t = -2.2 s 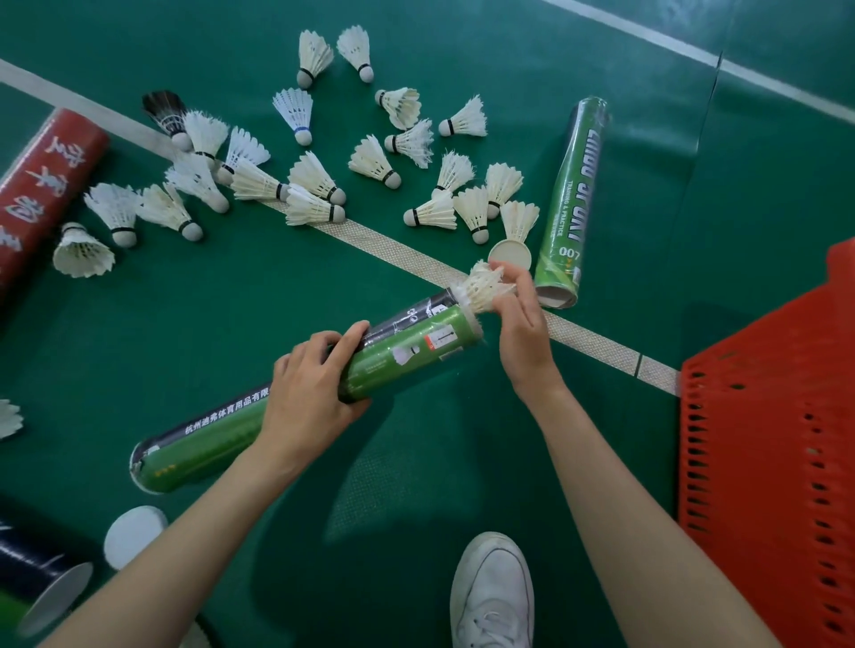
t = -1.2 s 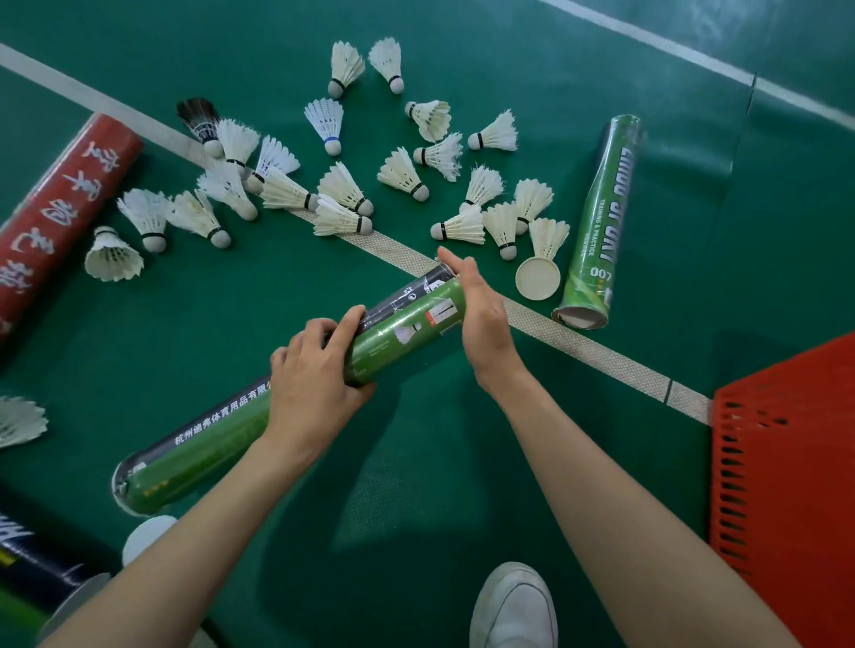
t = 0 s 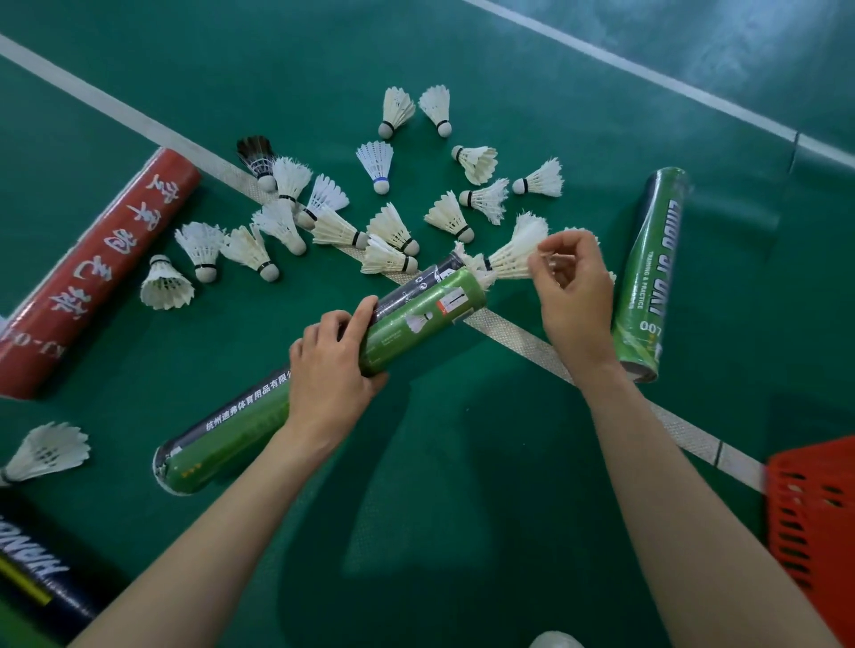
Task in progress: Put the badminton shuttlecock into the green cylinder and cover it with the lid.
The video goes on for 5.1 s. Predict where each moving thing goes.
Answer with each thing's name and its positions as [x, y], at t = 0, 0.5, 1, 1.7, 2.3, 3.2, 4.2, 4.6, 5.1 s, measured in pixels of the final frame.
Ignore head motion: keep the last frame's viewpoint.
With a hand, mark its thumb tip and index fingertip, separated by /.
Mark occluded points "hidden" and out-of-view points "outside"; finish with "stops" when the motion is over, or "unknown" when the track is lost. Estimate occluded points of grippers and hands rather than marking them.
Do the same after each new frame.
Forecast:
green and black tube with Chinese text: [321, 375] [366, 334] [295, 426] [174, 547] [187, 542] [163, 572] [292, 371] [273, 479] [168, 560]
white feather shuttlecock: [514, 251] [498, 156] [227, 169] [123, 302] [135, 305] [105, 296] [514, 277] [464, 382] [466, 392]
left hand: [386, 367]/[367, 292] [421, 376]/[360, 270] [367, 460]/[270, 266] [81, 295]/[159, 235] [73, 301]/[186, 236] outside/[191, 257] [387, 351]/[329, 272] [356, 446]/[317, 390] [273, 504]/[229, 456]
right hand: [530, 255]/[537, 248] [556, 127]/[529, 86] [265, 160]/[186, 59] [100, 379]/[120, 263] [84, 402]/[144, 353] outside/[161, 359] [565, 281]/[544, 290] [495, 370]/[492, 376] [370, 455]/[377, 438]

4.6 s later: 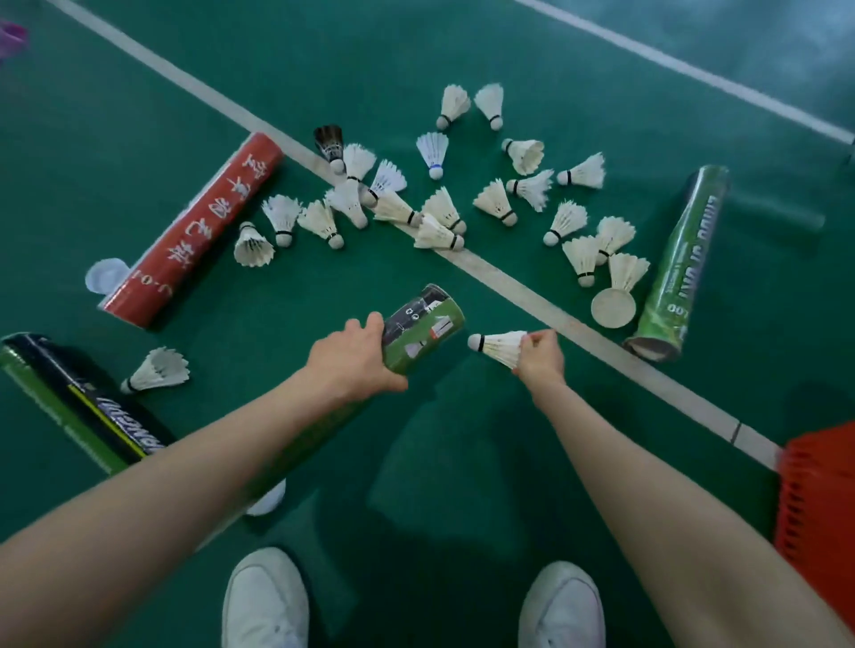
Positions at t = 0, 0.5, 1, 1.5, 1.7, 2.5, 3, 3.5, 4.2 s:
green and black tube with Chinese text: [341, 398] [259, 453] [190, 479] [194, 474] [207, 473] [256, 434] [281, 426] [270, 403] [338, 352]
white plastic lid: [267, 497] [267, 497] [249, 491] [335, 401] [380, 366] [386, 304] hidden hidden hidden
left hand: [408, 380]/[378, 333] [336, 423]/[302, 383] [257, 441]/[211, 416] [266, 430]/[220, 402] [288, 425]/[243, 393] [363, 395]/[327, 347] [387, 387]/[355, 333] [393, 405]/[392, 344] [317, 400]/[312, 347]
right hand: [529, 335]/[525, 342] [416, 395]/[423, 382] [268, 501]/[235, 461] [334, 412]/[338, 370] [366, 371]/[376, 341] [403, 312]/[381, 289] [413, 311]/[414, 285] [439, 343]/[443, 348] [408, 432]/[430, 406]

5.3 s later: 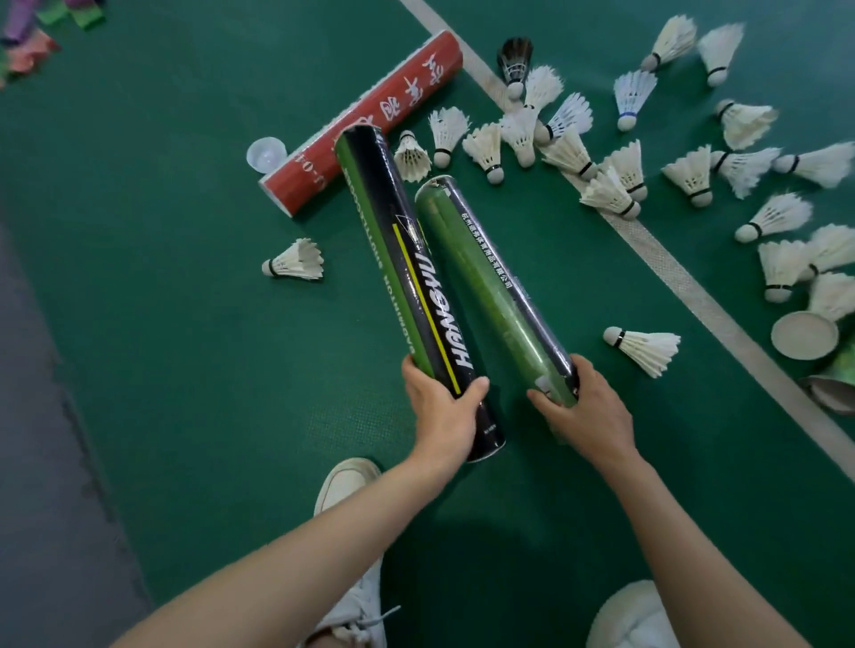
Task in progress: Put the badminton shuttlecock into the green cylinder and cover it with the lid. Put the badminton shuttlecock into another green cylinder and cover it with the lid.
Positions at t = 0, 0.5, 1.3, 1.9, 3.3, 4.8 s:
green and black tube with Chinese text: [497, 290] [524, 313] [542, 344] stops
black and green Hangyu tube: [417, 291] [516, 358] [755, 213] stops
bright green 007 tube: [836, 377] [836, 377] outside outside [677, 172] [700, 156]
left hand: [485, 378]/[415, 346] [562, 443]/[496, 403] [695, 310]/[698, 284] outside [715, 244]/[752, 176] [702, 217]/[736, 151]
right hand: [531, 390]/[565, 355] [573, 423]/[600, 385] outside outside [854, 277]/outside [797, 252]/[793, 224]

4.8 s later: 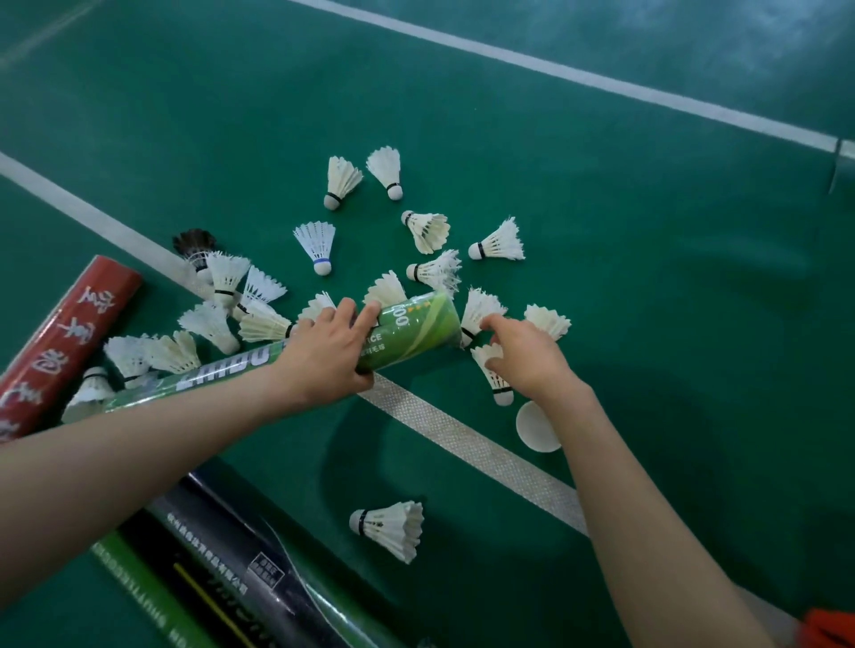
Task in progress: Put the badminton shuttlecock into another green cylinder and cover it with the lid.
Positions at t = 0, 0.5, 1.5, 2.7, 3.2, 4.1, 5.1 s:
bright green 007 tube: [281, 363] [262, 328] [266, 340] [192, 432] [185, 410] [240, 309] [249, 324]
white feather shuttlecock: [390, 528] [390, 528] [390, 528] [388, 528] [438, 395] hidden hidden
white feather shuttlecock: [494, 373] [461, 271] hidden hidden hidden hidden hidden
left hand: [375, 371]/[377, 297] [344, 358]/[349, 275] [362, 352]/[376, 283] [293, 460]/[321, 382] [281, 425]/[299, 347] [345, 308]/[355, 244] [343, 318]/[329, 243]
right hand: [494, 353]/[483, 323] [479, 267]/[480, 251] [535, 314]/[538, 307] [372, 555]/[394, 493] [431, 397]/[439, 375] [451, 263]/[478, 269] [405, 217]/[383, 223]

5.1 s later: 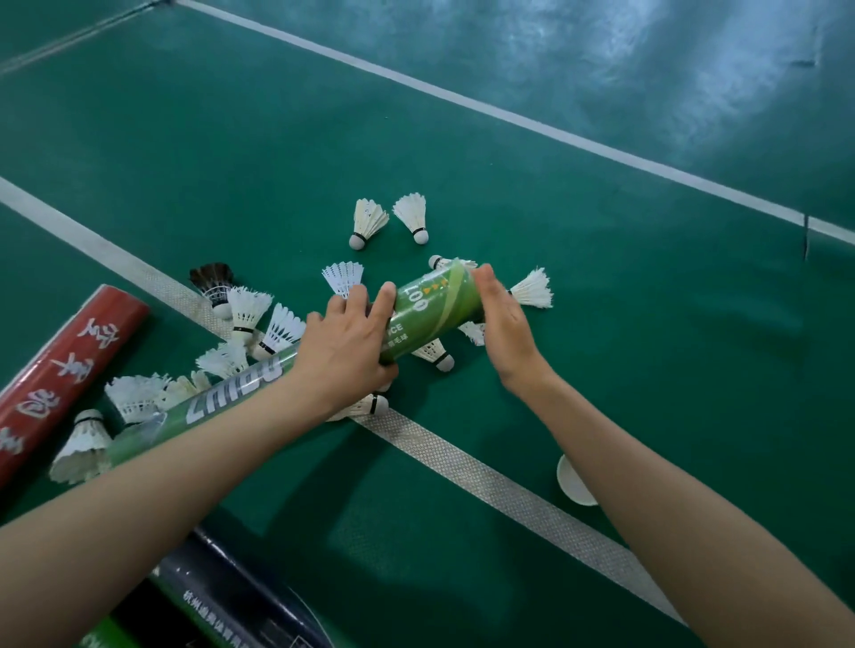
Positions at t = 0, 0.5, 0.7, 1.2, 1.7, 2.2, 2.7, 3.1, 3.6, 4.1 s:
bright green 007 tube: [301, 367] [347, 332] [340, 332] [313, 409] [271, 395] [237, 375] [247, 395] [236, 431] [239, 380] [240, 415]
white feather shuttlecock: [530, 290] [520, 291] [515, 270] [509, 299] hidden hidden hidden hidden hidden hidden
frayed white shuttlecock: [473, 331] [473, 331] [473, 331] [468, 324] [464, 318] [460, 311] [461, 292] hidden hidden hidden
white feather shuttlecock: [434, 354] [434, 354] [434, 354] [434, 354] [434, 354] [434, 354] [434, 354] [434, 354] [420, 338] [455, 274]
left hand: [397, 363]/[388, 286] [413, 331]/[400, 269] [416, 332]/[404, 268] [402, 412]/[395, 318] [400, 386]/[401, 297] [349, 361]/[344, 291] [357, 386]/[355, 300] [375, 407]/[360, 323] [328, 369]/[302, 299] [356, 397]/[346, 309]
right hand: [479, 267]/[446, 270] [520, 297]/[523, 281] [532, 266]/[526, 260] [531, 293]/[532, 269] [511, 288]/[494, 279] [464, 309]/[472, 290] [471, 294]/[470, 262] [433, 305]/[430, 281] [429, 349]/[419, 320] [451, 266]/[455, 273]

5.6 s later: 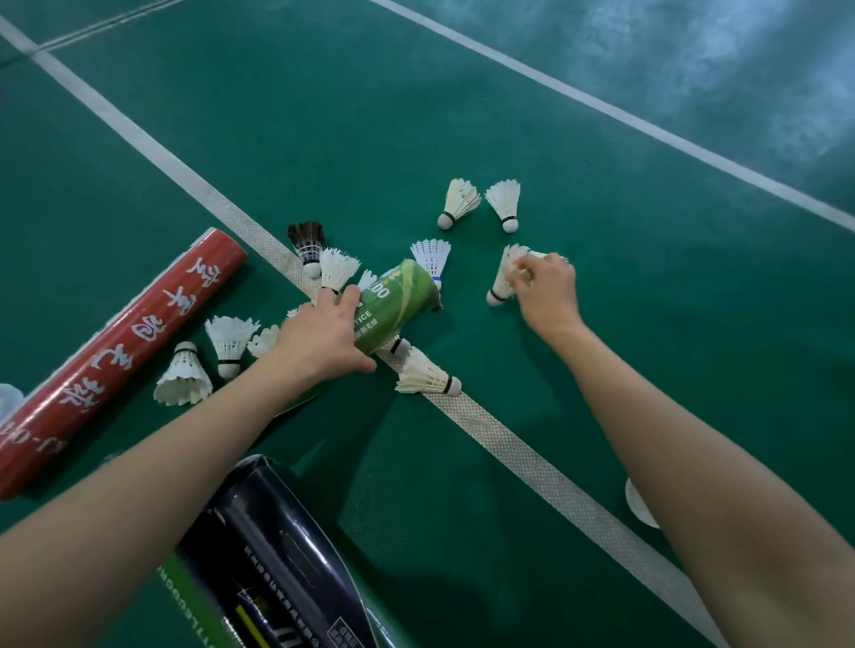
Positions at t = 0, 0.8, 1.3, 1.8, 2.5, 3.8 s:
bright green 007 tube: [301, 363] [330, 373] [356, 319] [345, 339] [317, 373] [310, 389]
white feather shuttlecock: [559, 263] [559, 263] [549, 255] [537, 291] hidden hidden
white feather shuttlecock: [427, 377] [427, 377] [427, 377] [427, 377] [427, 377] [517, 271]
left hand: [375, 365]/[358, 292] [439, 379]/[438, 286] [440, 322]/[431, 262] [429, 349]/[421, 275] [440, 371]/[444, 279] [419, 380]/[410, 293]
right hand: [514, 268]/[514, 267] [524, 279]/[500, 262] [534, 270]/[540, 252] [554, 276]/[562, 265] [541, 268]/[513, 252] [507, 260]/[511, 275]

